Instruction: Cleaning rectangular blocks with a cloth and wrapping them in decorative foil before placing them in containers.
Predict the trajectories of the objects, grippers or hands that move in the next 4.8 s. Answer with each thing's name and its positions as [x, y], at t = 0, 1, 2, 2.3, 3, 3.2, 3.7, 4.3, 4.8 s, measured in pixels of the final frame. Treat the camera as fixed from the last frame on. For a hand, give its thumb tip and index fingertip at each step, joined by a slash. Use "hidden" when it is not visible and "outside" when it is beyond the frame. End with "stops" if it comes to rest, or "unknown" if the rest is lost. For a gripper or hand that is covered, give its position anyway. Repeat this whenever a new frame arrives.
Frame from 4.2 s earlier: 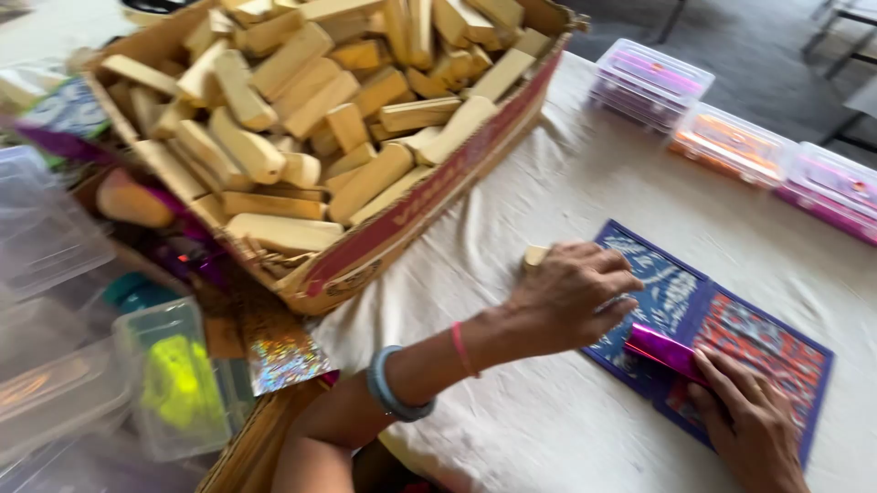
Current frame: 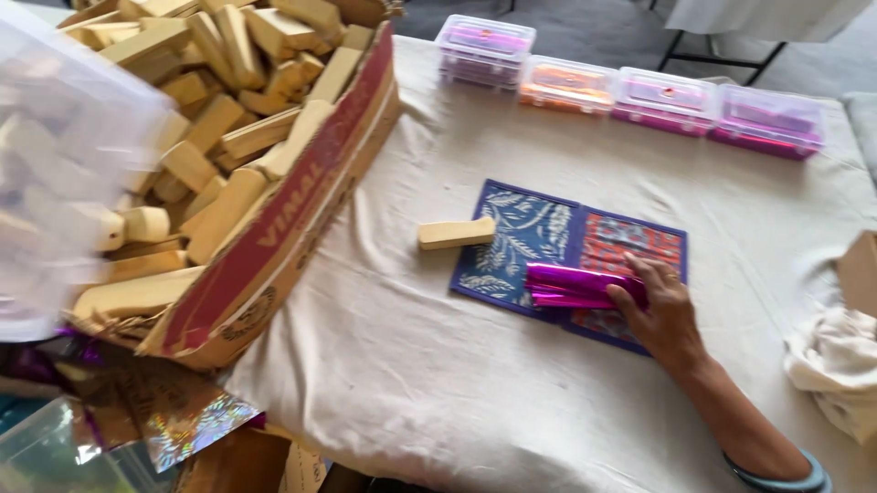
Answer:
light wooden block: [456, 234] [456, 234] [423, 331] [444, 336] stops
magenta foil sheet: [585, 288] [574, 271] [574, 271] [566, 278] [563, 280] [567, 280] [571, 301] stops
clear hinged plastic container: hidden [430, 150] [435, 173] [417, 176] [491, 225] [492, 216] [493, 205] [499, 194] [525, 209]
right hand: [614, 285]/[632, 254] [601, 259]/[616, 230] [444, 354]/[432, 316] [562, 305]/[570, 265] [559, 277]/[572, 233] [528, 265]/[544, 200] [526, 242]/[550, 203] [535, 235]/[546, 229] [559, 231]/[559, 237]

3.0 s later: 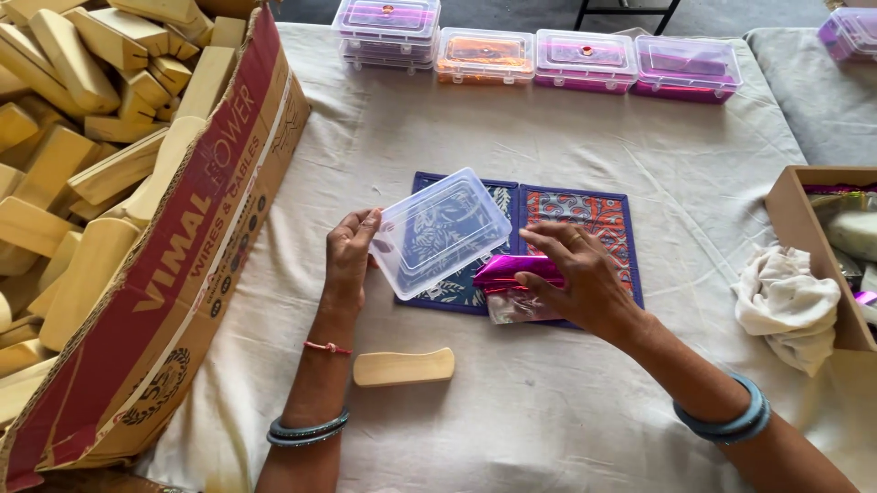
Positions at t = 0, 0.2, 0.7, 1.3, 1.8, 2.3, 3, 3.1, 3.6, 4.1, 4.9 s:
magenta foil sheet: [523, 281] [527, 281] [533, 302] stops
clear hinged plastic container: [440, 233] [437, 227] [436, 215] [440, 202] [470, 213] [474, 211] [475, 173] [482, 180] [496, 206] [503, 211] [483, 177]
crumpled white cloth: [787, 304] [787, 304] [787, 304] [787, 304] [787, 304] [787, 304] [775, 281] [766, 283] [474, 107] [534, 117] [508, 156]
left hand: [374, 212]/[385, 212] [371, 208]/[383, 206] [334, 199]/[373, 190] [400, 212]/[418, 191] [425, 225]/[406, 184] [412, 228]/[418, 196] [416, 152]/[448, 159] [425, 155]/[455, 164] [447, 167]/[470, 183] [455, 171]/[485, 179] [442, 158]/[460, 149]
right hand: [518, 280]/[524, 232] [484, 274]/[488, 202] [477, 250]/[495, 203] [485, 241]/[496, 230] [509, 233]/[511, 238] [501, 273]/[494, 258] [752, 304]/[752, 277] [740, 291]/[743, 266] [475, 147]/[470, 121] [534, 147]/[537, 122] [515, 184]/[524, 152]

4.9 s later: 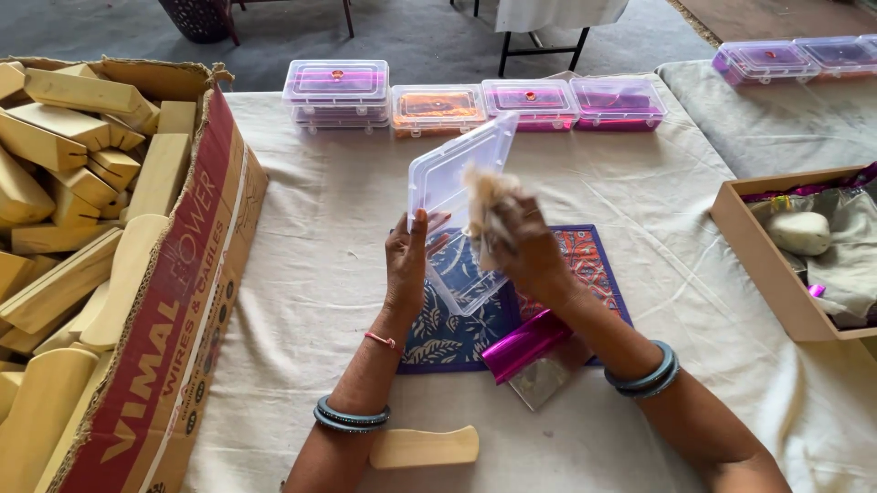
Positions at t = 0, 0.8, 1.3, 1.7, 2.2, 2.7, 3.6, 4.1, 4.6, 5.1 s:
clear hinged plastic container: [462, 226] [488, 237] [495, 207] [469, 200] [507, 192] [428, 183] [487, 233] [490, 218] stops
crumpled white cloth: [489, 205] [512, 206] [475, 266] [471, 246] [477, 253] [493, 282] [721, 254] stops
left hand: [421, 214]/[433, 201] [459, 228]/[464, 208] [455, 226]/[461, 208] [424, 206]/[447, 207] [466, 224]/[471, 216] [365, 191]/[401, 193] [441, 199]/[421, 190] [524, 312]/[505, 308] [537, 347]/[507, 324] [544, 365]/[514, 331]
right hand: [495, 229]/[498, 198] [496, 234]/[505, 210] [463, 274]/[457, 251] [478, 265]/[472, 252] [474, 268]/[479, 250] [511, 271]/[496, 262] [584, 282]/[577, 266] [556, 322]/[552, 311] [557, 331]/[536, 304] [573, 344]/[543, 312]

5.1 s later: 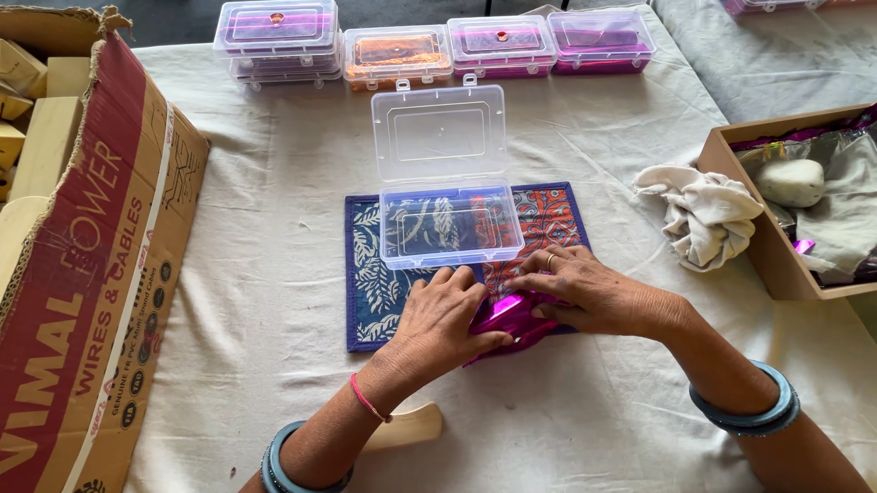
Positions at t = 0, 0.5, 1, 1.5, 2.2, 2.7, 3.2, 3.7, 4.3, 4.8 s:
magenta foil sheet: [514, 318] [503, 301] [511, 309] [505, 322] [427, 205] [424, 207] [433, 208] stops
left hand: [507, 340]/[478, 305] [500, 321]/[476, 296] [508, 333]/[483, 296] [446, 242]/[430, 235] [378, 227]/[359, 190] [384, 237]/[387, 198] [383, 230]/[383, 197] [389, 230]/[387, 217] [410, 234]/[395, 205] [399, 228]/[386, 212]
right hand: [538, 317]/[506, 285] [525, 301]/[519, 279] [534, 325]/[507, 278] [541, 328]/[519, 295] [454, 222]/[447, 195] [452, 224]/[447, 200] [487, 205]/[483, 179] [485, 220]/[494, 197] [489, 217]/[490, 194] [491, 216]/[496, 211]

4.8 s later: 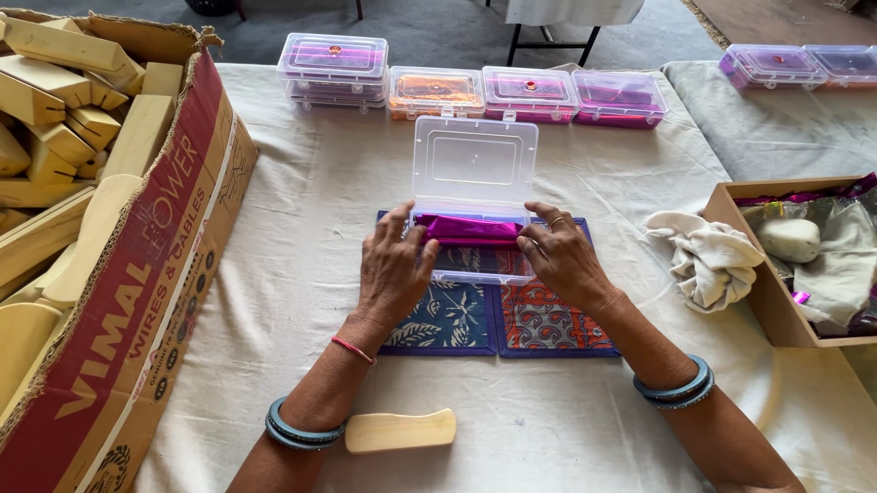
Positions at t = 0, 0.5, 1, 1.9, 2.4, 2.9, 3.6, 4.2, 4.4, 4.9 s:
light wooden block: [400, 430] [400, 430] [400, 430] [400, 430] [417, 433] [468, 270] [493, 279] [532, 297] [510, 281] [513, 267]
magenta foil sheet: [470, 231] [512, 174] stops
clear hinged plastic container: [473, 207] [489, 204] [504, 161] [514, 148] stops
crumpled white cloth: [708, 259] [708, 259] [708, 259] [736, 261] [701, 264] [717, 257] [511, 250] [564, 238] [540, 271] [553, 258]
left hand: [433, 245]/[421, 230] [466, 271]/[427, 212] [452, 262]/[440, 212] [454, 272]/[450, 245] [432, 481]/[421, 419] [475, 239]/[491, 247] [485, 242]/[512, 240] [528, 251]/[547, 263] [525, 247]/[547, 250] [516, 241]/[549, 247]
right hand: [520, 242]/[524, 238] [544, 226]/[550, 207] [558, 182]/[562, 171] [656, 252]/[670, 226] [682, 288]/[690, 245] [698, 270]/[691, 259] [520, 259]/[519, 228] [560, 257]/[568, 229] [538, 291]/[547, 255] [555, 274]/[560, 240]

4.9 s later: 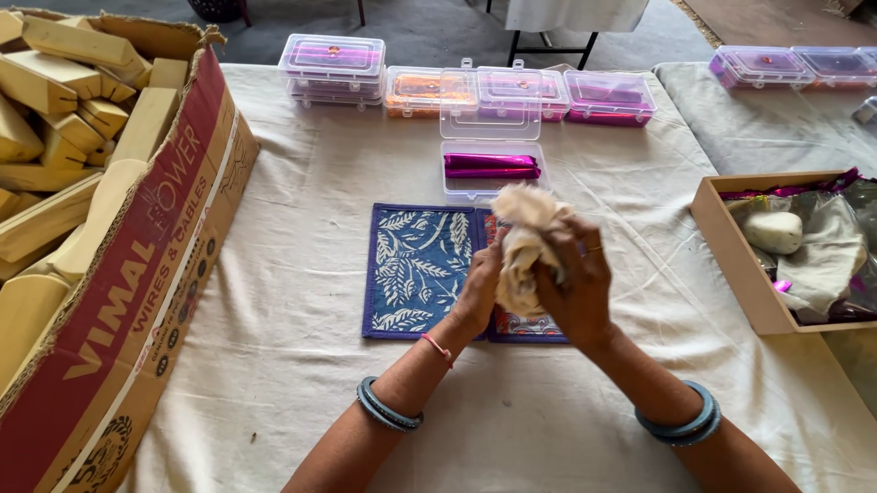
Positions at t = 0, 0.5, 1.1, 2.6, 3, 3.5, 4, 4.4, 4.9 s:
light wooden block: [501, 261] [504, 246] [511, 239] hidden [483, 231] [482, 240] [481, 248] [482, 245] hidden
crumpled white cloth: [528, 246] [506, 303] [513, 299] [533, 266] [512, 295] [542, 272] [491, 318] [493, 304] [525, 274]
left hand: [500, 234]/[534, 241] [465, 219]/[514, 211] [492, 229]/[516, 232] [510, 242]/[533, 250] [485, 233]/[503, 226] [517, 251]/[550, 260] [473, 225]/[497, 234] [479, 224]/[494, 236] [489, 233]/[517, 238]
right hand: [536, 265]/[540, 231] [497, 318]/[495, 290] [509, 301]/[514, 273] [538, 276]/[539, 254] [501, 316]/[506, 291] [546, 271]/[551, 250] [484, 330]/[486, 303] [487, 332]/[484, 305] [526, 285]/[531, 263]

